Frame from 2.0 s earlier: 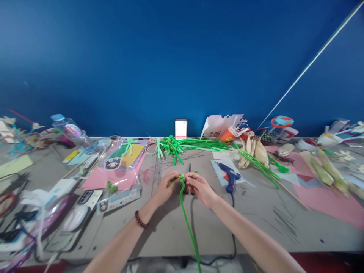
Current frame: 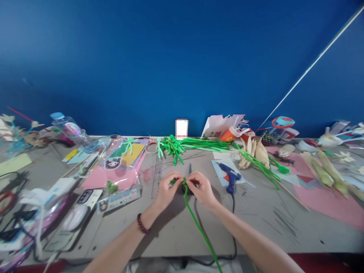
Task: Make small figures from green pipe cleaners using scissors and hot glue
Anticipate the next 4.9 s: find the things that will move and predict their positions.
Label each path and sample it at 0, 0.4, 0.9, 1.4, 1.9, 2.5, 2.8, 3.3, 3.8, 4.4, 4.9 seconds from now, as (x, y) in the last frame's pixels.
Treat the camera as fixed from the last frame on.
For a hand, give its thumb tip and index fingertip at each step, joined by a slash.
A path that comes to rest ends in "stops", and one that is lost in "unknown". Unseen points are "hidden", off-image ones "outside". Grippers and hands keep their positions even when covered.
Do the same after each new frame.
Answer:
left hand: (181, 179)/(182, 182) (178, 178)/(179, 179) (179, 181)/(181, 180) (180, 183)/(183, 182) (180, 181)/(183, 181) (184, 182)/(186, 180) (182, 177)/(184, 181) (184, 178)/(185, 183) (186, 181)/(188, 188) (185, 182)/(184, 186) (185, 180)/(185, 184)
right hand: (187, 181)/(187, 184) (188, 182)/(186, 182) (190, 179)/(187, 175) (190, 180)/(186, 181) (190, 180)/(188, 181) (192, 176)/(190, 174) (191, 177)/(190, 171) (190, 177)/(188, 174) (189, 176)/(189, 179) stops

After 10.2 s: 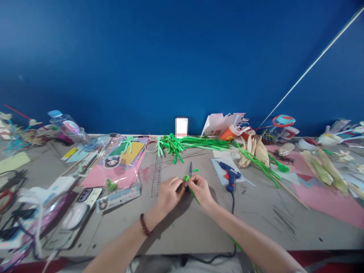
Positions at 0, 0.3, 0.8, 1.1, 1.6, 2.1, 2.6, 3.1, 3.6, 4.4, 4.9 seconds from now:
green pipe cleaner figure with long stem: (187, 179) (186, 176) (187, 179) (186, 179) (187, 178) (185, 176) (181, 173) (182, 174) (183, 176) (183, 177) (184, 179)
left hand: (185, 184)/(186, 188) (184, 178)/(184, 182) (185, 180)/(186, 184) (185, 179)/(186, 182) (186, 179)/(187, 182) (184, 177)/(184, 181) (181, 175)/(180, 180) (181, 176)/(179, 182) (182, 176)/(181, 182) (180, 178)/(183, 179) (181, 180)/(184, 181)
right hand: (187, 181)/(191, 185) (192, 174)/(191, 177) (189, 176)/(190, 178) (189, 176)/(188, 179) (189, 176)/(188, 176) (190, 174)/(189, 171) (231, 191)/(227, 188) (222, 187)/(218, 184) (185, 173)/(185, 178) (184, 175)/(185, 178) (183, 179)/(186, 182)

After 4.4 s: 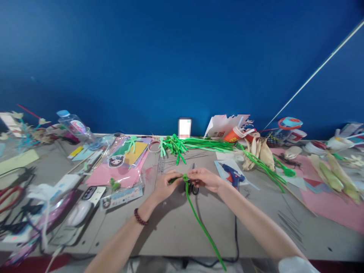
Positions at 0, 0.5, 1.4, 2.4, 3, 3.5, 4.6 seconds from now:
green pipe cleaner figure with long stem: (185, 178) (186, 180) (182, 175) (183, 176) (181, 175) (172, 173) (190, 174)
left hand: (183, 179)/(185, 180) (184, 181)/(186, 182) (182, 179)/(182, 183) (182, 178)/(181, 184) (180, 177)/(179, 181) (173, 170)/(172, 176) (190, 177)/(190, 179)
right hand: (186, 176)/(188, 179) (186, 180)/(189, 184) (183, 176)/(184, 176) (187, 174)/(187, 177) (178, 182)/(183, 188) (173, 195)/(180, 202) (192, 175)/(190, 175)

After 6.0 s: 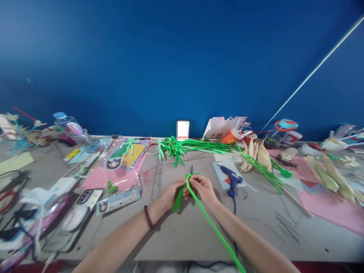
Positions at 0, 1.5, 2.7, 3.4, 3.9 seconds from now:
left hand: (189, 180)/(186, 189) (185, 184)/(188, 181) (185, 179)/(185, 181) (186, 182)/(187, 183) (186, 183)/(187, 184)

